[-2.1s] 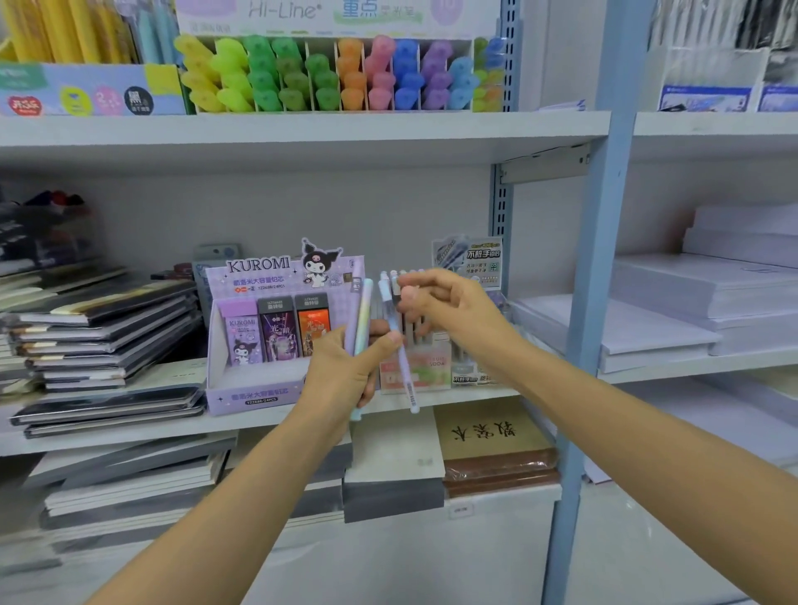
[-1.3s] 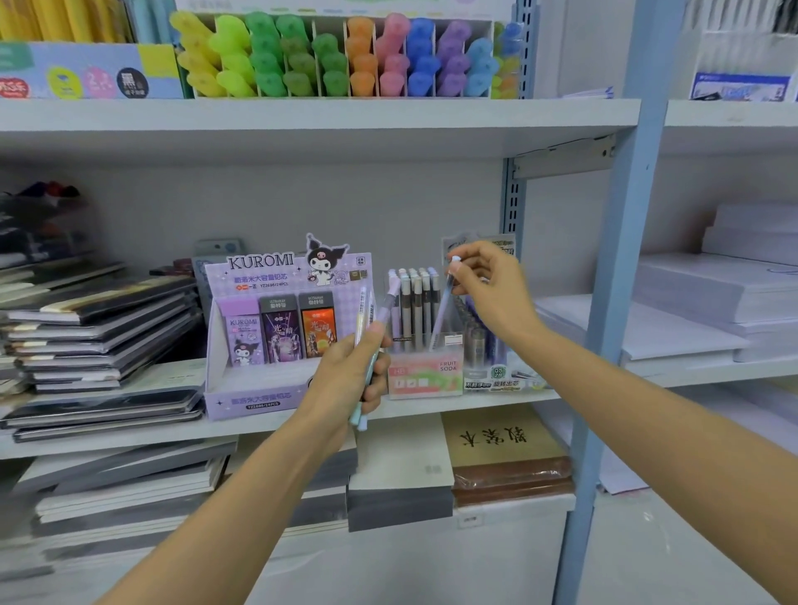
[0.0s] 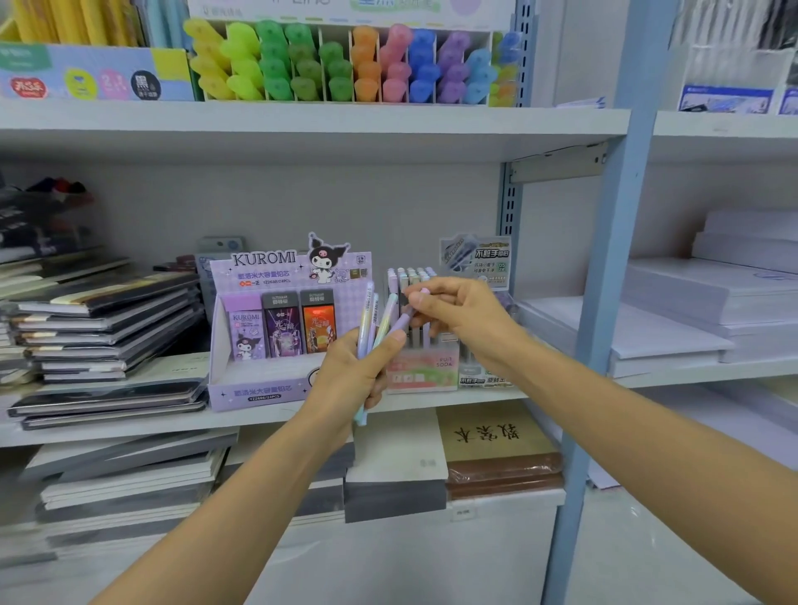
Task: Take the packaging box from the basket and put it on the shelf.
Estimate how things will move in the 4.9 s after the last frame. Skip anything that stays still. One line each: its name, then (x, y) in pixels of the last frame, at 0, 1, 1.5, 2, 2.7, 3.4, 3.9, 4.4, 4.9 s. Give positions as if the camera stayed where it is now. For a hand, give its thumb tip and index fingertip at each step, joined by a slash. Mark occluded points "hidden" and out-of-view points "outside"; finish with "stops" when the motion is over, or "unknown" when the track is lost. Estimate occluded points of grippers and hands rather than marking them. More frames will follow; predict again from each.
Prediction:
purple pastel pen: (395, 329) (439, 307) stops
mint green pastel pen: (378, 349) (368, 356) (373, 359) (383, 335) (386, 379) (400, 304) (386, 306) (383, 314) (392, 312)
blue and lilac pen: (370, 329) (362, 319) (368, 321) (344, 339) (343, 333) (325, 321) (328, 325) (348, 325) (396, 300)
lilac and yellow pen: (364, 324) (356, 325) (363, 326) (342, 329) (342, 326) (327, 319) (332, 326) (348, 327) (336, 319)
left hand: (401, 330)/(391, 348) (371, 327)/(392, 334) (378, 330)/(398, 338) (387, 342)/(380, 347) (386, 343)/(382, 345) (336, 330)/(358, 341) (341, 337)/(363, 349) (358, 336)/(381, 353) (355, 330)/(373, 341)
right hand: (412, 299)/(404, 294) (441, 275)/(436, 266) (429, 272)/(429, 263) (416, 292)/(411, 286) (374, 323)/(365, 320) (417, 272)/(412, 275) (394, 277)/(398, 266) (397, 281)/(393, 271) (424, 267)/(420, 268)

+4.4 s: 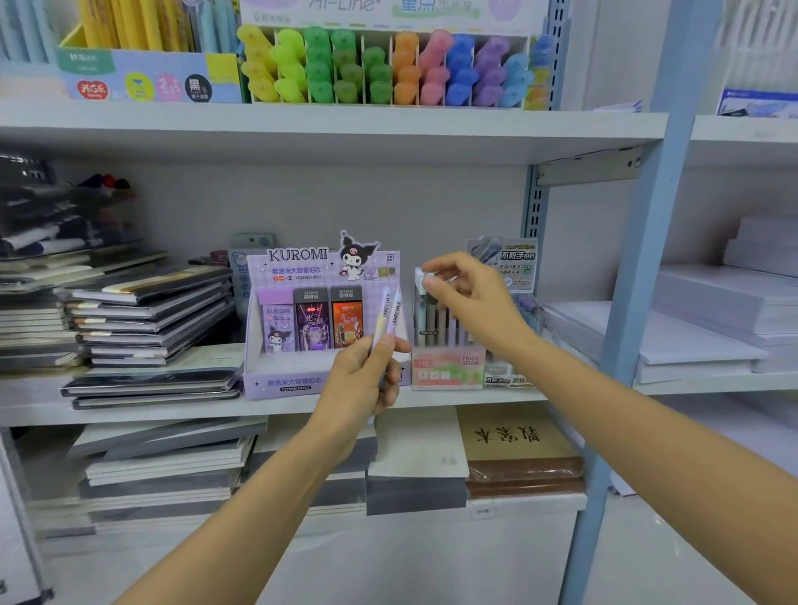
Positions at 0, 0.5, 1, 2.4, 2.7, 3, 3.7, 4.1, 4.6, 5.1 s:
blue and lilac pen: (393, 318) (440, 296) (424, 346) (443, 304) (438, 308) (440, 307) (450, 304) stops
lilac and yellow pen: (380, 323) (369, 315) (348, 323) (394, 317) (400, 318) (413, 319) (391, 327) (426, 360) (462, 305) (447, 308)
left hand: (389, 332)/(411, 349) (388, 326)/(404, 337) (394, 316)/(395, 319) (391, 338)/(408, 342) (394, 341)/(414, 346) (401, 346)/(421, 346) (381, 313)/(392, 306) (430, 338)/(442, 319) (427, 385)/(426, 323) (425, 391)/(424, 324)
right hand: (428, 279)/(424, 269) (456, 267)/(452, 268) (431, 361)/(426, 361) (438, 282)/(439, 269) (437, 286)/(436, 275) (436, 276)/(428, 260) (434, 359)/(435, 355) (424, 317)/(415, 316) (477, 272)/(471, 275) (444, 283)/(449, 272)

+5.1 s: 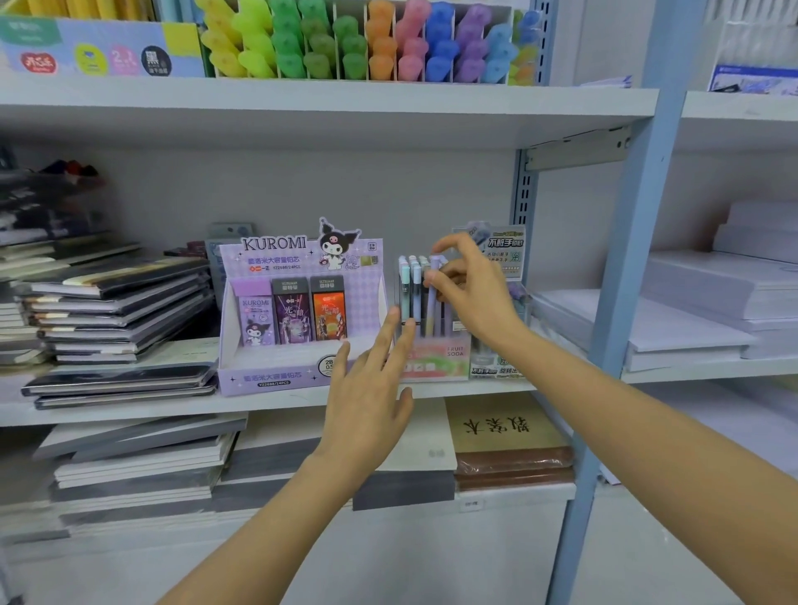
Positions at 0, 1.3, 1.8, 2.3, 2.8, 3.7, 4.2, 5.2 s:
mint green pastel pen: hidden hidden hidden outside outside outside outside (410, 427)
purple lead refill tube: hidden outside outside outside outside outside outside (393, 407)
blue lead refill tube: hidden outside outside outside outside outside outside (475, 383)
silver lead refill tube: hidden outside outside outside outside outside (370, 604) (430, 383)
left hand: (409, 384)/(407, 313) outside outside outside outside outside outside (439, 386)/(431, 421)
right hand: (428, 270)/(433, 259) outside outside outside outside outside (392, 579)/(378, 591) (487, 365)/(478, 360)

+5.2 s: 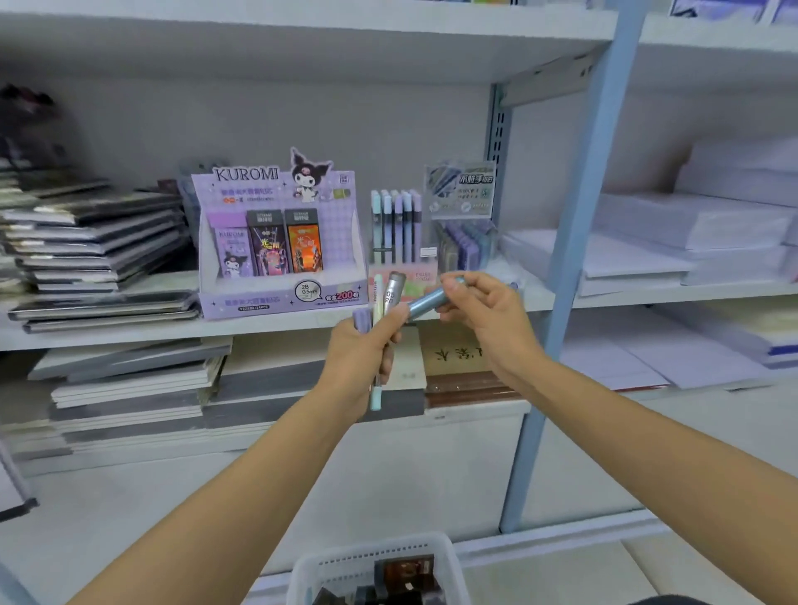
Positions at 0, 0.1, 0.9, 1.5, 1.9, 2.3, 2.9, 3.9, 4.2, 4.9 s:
mint green pastel pen: (378, 339) (391, 322) (410, 296) (423, 300) (430, 295) (439, 300) (435, 305) (436, 297) (437, 295) (449, 281)
purple lead refill tube: (362, 321) (376, 303) (399, 278) (412, 282) (421, 271) (431, 274) (424, 283) (473, 287) (487, 265) (492, 287)
blue lead refill tube: (435, 298) (457, 266) (487, 253) stops
silver lead refill tube: (393, 294) (408, 279) (437, 259) (456, 263) (506, 231) (506, 237) (500, 242) hidden hidden hidden
left hand: (404, 303)/(397, 335) (418, 287)/(418, 315) (438, 269)/(424, 279) (458, 276)/(433, 285) (448, 246)/(459, 278) (463, 263)/(453, 286) (465, 288)/(458, 296) (473, 317)/(469, 313) (466, 280)/(465, 283) (484, 280)/(479, 282)
right hand: (447, 284)/(439, 281) (477, 253)/(469, 244) (482, 247)/(482, 231) (476, 240)/(471, 236) (526, 212)/(526, 204) (517, 223)/(512, 213) (495, 236)/(494, 232) (500, 267)/(491, 263) (517, 269)/(513, 263) (490, 261)/(487, 253)

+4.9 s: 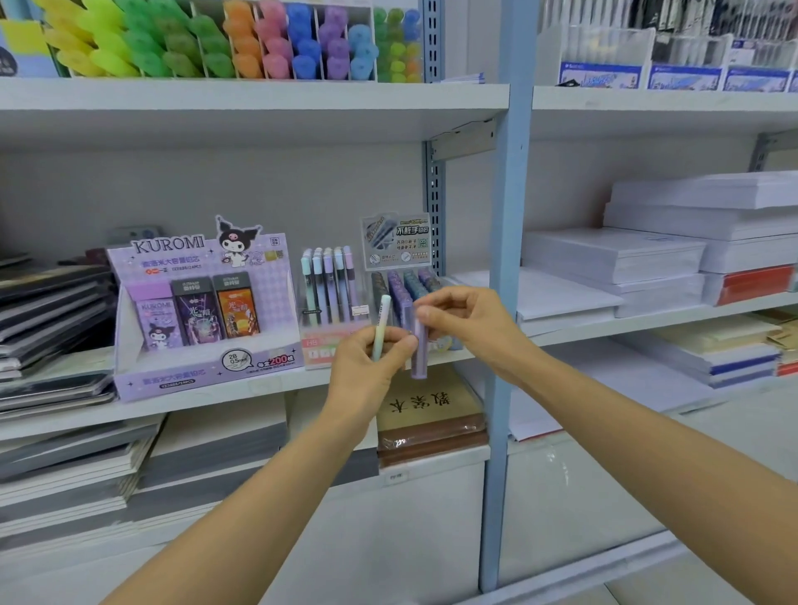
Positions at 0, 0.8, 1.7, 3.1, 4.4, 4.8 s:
mint green pastel pen: (379, 339) (360, 363) (347, 331) (342, 282) (325, 298) hidden
purple lead refill tube: (420, 343) (438, 296) hidden hidden (407, 316) hidden
left hand: (413, 337)/(410, 338) (366, 340)/(386, 338) (346, 352)/(350, 341) (316, 375)/(302, 305) (281, 468)/(281, 430) outside
right hand: (418, 316)/(415, 308) (440, 280)/(434, 274) (382, 289)/(376, 291) (349, 249)/(344, 254) (292, 412)/(283, 412) outside

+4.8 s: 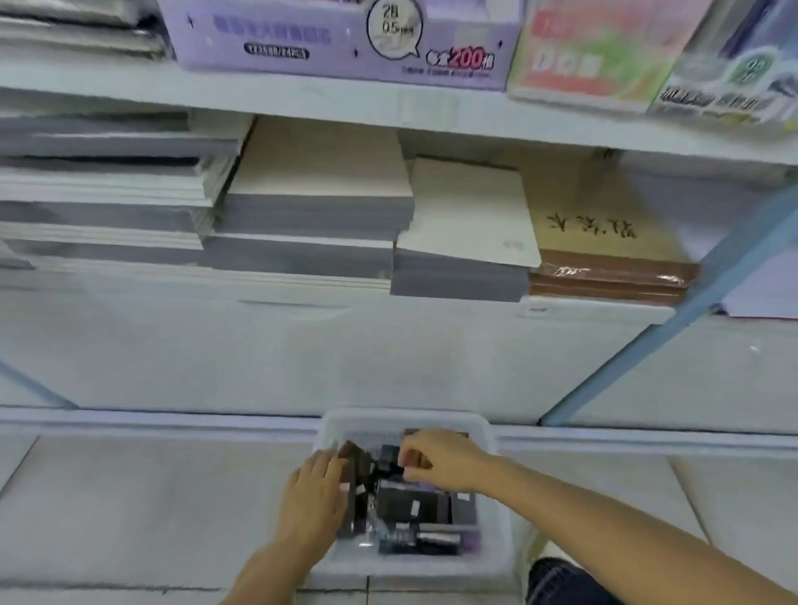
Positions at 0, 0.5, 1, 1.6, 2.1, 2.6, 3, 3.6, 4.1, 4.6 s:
white pen and silver tube bunch: (433, 534) (426, 532) (370, 488) (347, 485) (339, 434) (308, 307) hidden outside outside outside
dark printed packaging box: (418, 548) (418, 548) (418, 548) (404, 548) (387, 422) (387, 318) outside outside outside outside
left hand: (348, 474)/(351, 440) (341, 517)/(341, 485) (374, 469)/(389, 476) (360, 481)/(360, 494) (372, 423)/(365, 431) (383, 294)/(362, 306) outside outside outside outside
right hand: (404, 470)/(404, 463) (433, 536)/(436, 533) (377, 503)/(373, 515) (407, 571)/(406, 538) (388, 441)/(388, 420) (391, 273)/(382, 242) outside outside outside outside

